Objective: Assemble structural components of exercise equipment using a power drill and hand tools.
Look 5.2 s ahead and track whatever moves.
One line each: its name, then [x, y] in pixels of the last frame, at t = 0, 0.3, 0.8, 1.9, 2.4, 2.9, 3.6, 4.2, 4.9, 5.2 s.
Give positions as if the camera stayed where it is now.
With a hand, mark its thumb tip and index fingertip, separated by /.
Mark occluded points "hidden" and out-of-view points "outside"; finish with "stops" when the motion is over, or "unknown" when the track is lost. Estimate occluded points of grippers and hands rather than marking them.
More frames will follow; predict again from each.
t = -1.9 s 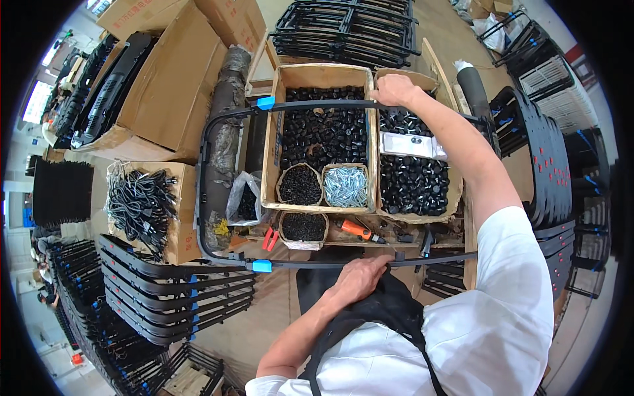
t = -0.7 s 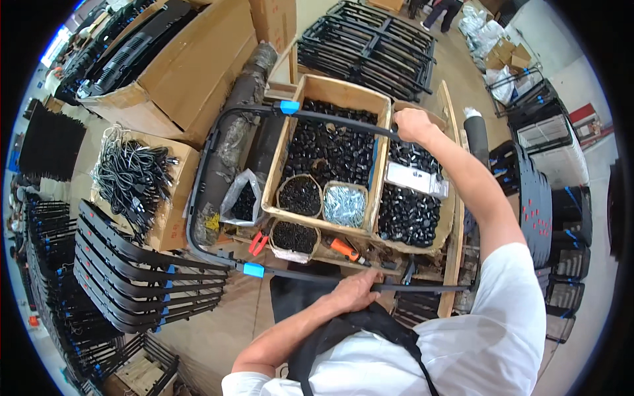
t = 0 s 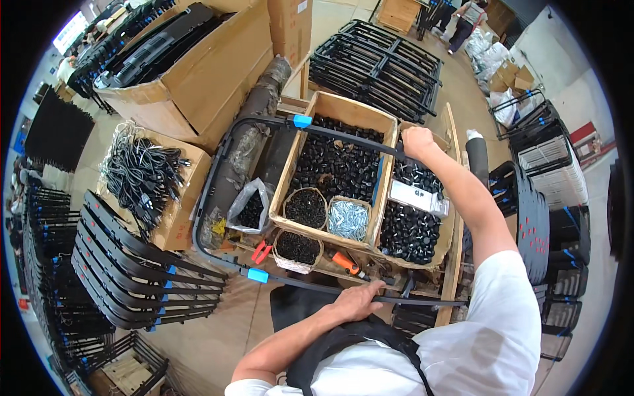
black power cord: hidden hidden hidden hidden [134, 172] [69, 133] [280, 254] [285, 254] [282, 258] [294, 267]
dark metal toggle clamp: [408, 285] [408, 285] [408, 285] hidden [389, 285] [408, 288] [400, 284] [404, 284] [390, 281] [395, 284]
left hand: [381, 304]/[382, 294] [375, 304]/[383, 295] [383, 304]/[384, 292] [195, 201]/[186, 187] [136, 161]/[132, 162] [75, 133]/[76, 139] [278, 271]/[275, 266] [283, 271]/[278, 264] [278, 275]/[282, 273] [281, 283]/[285, 293]
right hand: [408, 144]/[408, 143] [407, 145]/[407, 143] [405, 146]/[406, 144] [381, 251]/[386, 242] [377, 295]/[396, 296] [403, 300]/[407, 295] [393, 304]/[393, 298] [394, 305]/[396, 306] [375, 296]/[388, 291] [339, 229]/[326, 238]

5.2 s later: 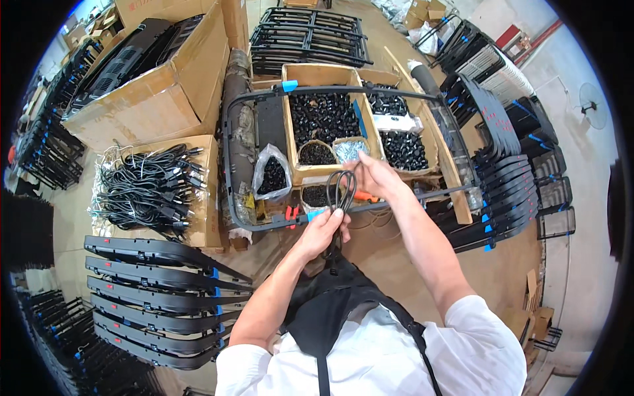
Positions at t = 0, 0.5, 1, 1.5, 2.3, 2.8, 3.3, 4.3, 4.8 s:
black power cord: [340, 198] [354, 223] [368, 186] [377, 237] [336, 277] [294, 258] [286, 260] [282, 261] [278, 258]
left hand: [339, 213]/[344, 223] [353, 243]/[350, 259] [266, 220]/[252, 195] [346, 223]/[353, 218] [313, 256]/[318, 257] [276, 240]/[282, 242] [276, 237]/[279, 243] [269, 241]/[277, 243] [261, 247]/[259, 245]
right hand: [360, 152]/[351, 165] [398, 103]/[391, 104] [374, 188]/[358, 199] [388, 237]/[377, 253] [341, 279]/[340, 289] [297, 259]/[296, 266] [287, 261]/[286, 268] [285, 263]/[282, 272] [281, 259]/[277, 268]

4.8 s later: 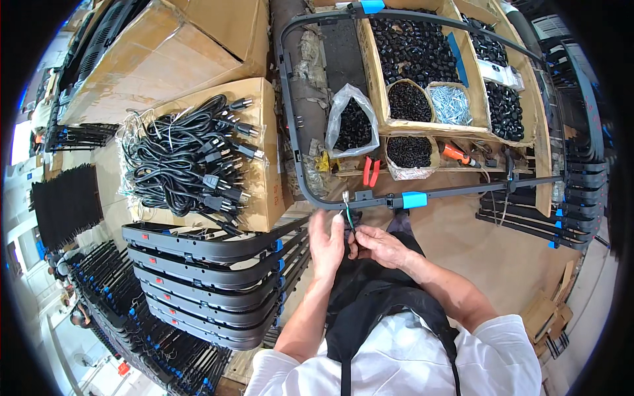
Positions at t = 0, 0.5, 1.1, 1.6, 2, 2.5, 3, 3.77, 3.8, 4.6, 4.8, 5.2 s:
black power cord: [354, 232] [354, 231] [353, 216] [345, 204] [345, 201] [335, 169] [340, 169] [346, 176] [347, 177] [348, 174] [348, 178] [349, 183]
small black cord clip: hidden hidden hidden hidden hidden hidden hidden hidden hidden [380, 165] [380, 217] [353, 202]
left hand: [335, 219]/[332, 214] [355, 250]/[358, 251] [352, 241]/[359, 240] [350, 232]/[357, 231] [345, 218]/[352, 216] [342, 199]/[349, 198] [347, 195]/[351, 192] [353, 201]/[358, 196] [353, 202]/[358, 197] [353, 201]/[358, 201] [350, 201]/[354, 202] [348, 202]/[354, 205]
right hand: [358, 234]/[351, 242] [358, 224]/[361, 222] [360, 129]/[359, 141] [339, 114]/[337, 128] [357, 96]/[350, 106] [321, 145]/[331, 152] [358, 119]/[358, 118] [362, 129]/[356, 124] [361, 128]/[355, 124] [385, 174]/[381, 166] [384, 214]/[380, 213] [356, 200]/[349, 202]

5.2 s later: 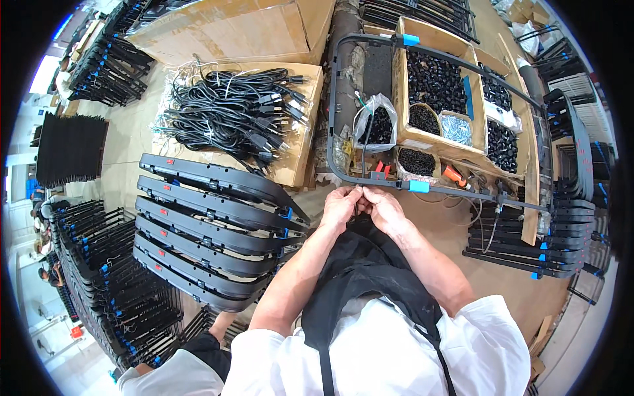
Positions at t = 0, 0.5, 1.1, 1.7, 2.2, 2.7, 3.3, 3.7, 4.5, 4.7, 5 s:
black power cord: [363, 173] [358, 194] [363, 191] [361, 194] [375, 195] [358, 194] [349, 191] [344, 188] [360, 134] stops
small black cord clip: [363, 190] [353, 196] [354, 197] [354, 198] [371, 201] [359, 202] [356, 199] [356, 198] hidden hidden hidden
red-handled pliers: [382, 168] hidden hidden hidden [397, 165] [380, 219] [376, 225] [384, 226] [362, 216] [359, 216] [365, 219]
left hand: [359, 189]/[362, 194] [353, 202]/[354, 199] [355, 199]/[357, 198] [351, 201]/[355, 203] [357, 206]/[362, 210] [357, 203]/[364, 205] [353, 202]/[351, 199] [353, 202]/[356, 198] [367, 152]/[356, 154] stops
right hand: [366, 188]/[359, 190] [360, 197]/[355, 193] [360, 198]/[356, 193] [358, 202]/[355, 196] [379, 178]/[386, 179] [380, 236]/[384, 219] [375, 247]/[378, 211] [377, 245]/[380, 206] [354, 227]/[363, 196] [351, 227]/[365, 194] [354, 234]/[362, 199]

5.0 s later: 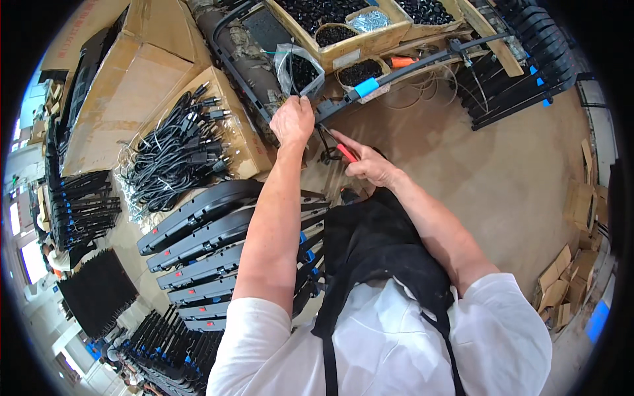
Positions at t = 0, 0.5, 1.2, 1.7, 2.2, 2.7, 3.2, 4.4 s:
black power cord: [295, 89] [297, 86] [311, 108] [311, 108] hidden hidden hidden hidden
red-handled pliers: [340, 147] [367, 125] [344, 97] stops
black vented plastic cover: hidden hidden [79, 73] [76, 87] hidden [263, 43] [265, 58] [250, 61]
left hand: [306, 96]/[301, 106] [301, 95]/[295, 105] [81, 106]/[75, 114] [90, 92]/[66, 106] unknown
right hand: [351, 171]/[336, 136] [371, 150]/[372, 149] [356, 122]/[354, 125] [424, 100]/[416, 97] unknown

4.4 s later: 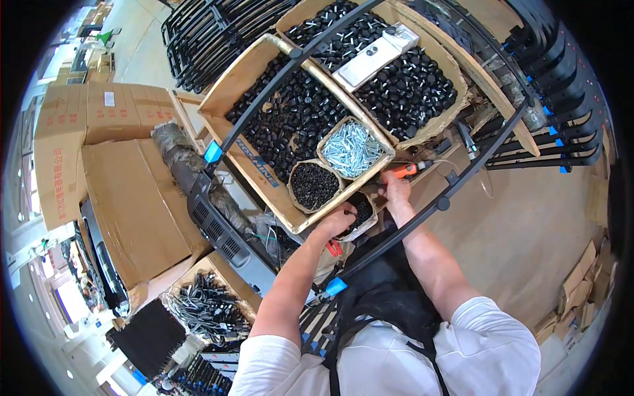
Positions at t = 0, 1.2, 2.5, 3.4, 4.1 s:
orange power screwdriver: [401, 172] [456, 229] [283, 277] [247, 282] [217, 272]
handful of small black screws: [351, 211] [354, 212] [288, 265] [268, 269] [265, 290]
left hand: [352, 218]/[353, 215] [344, 202]/[355, 199] [277, 264]/[279, 254] [256, 264]/[262, 261] [254, 285]/[258, 278]
right hand: [384, 172]/[384, 175] [425, 239]/[426, 203] [275, 298]/[249, 275] [245, 298]/[228, 272] [218, 290]/[201, 267]

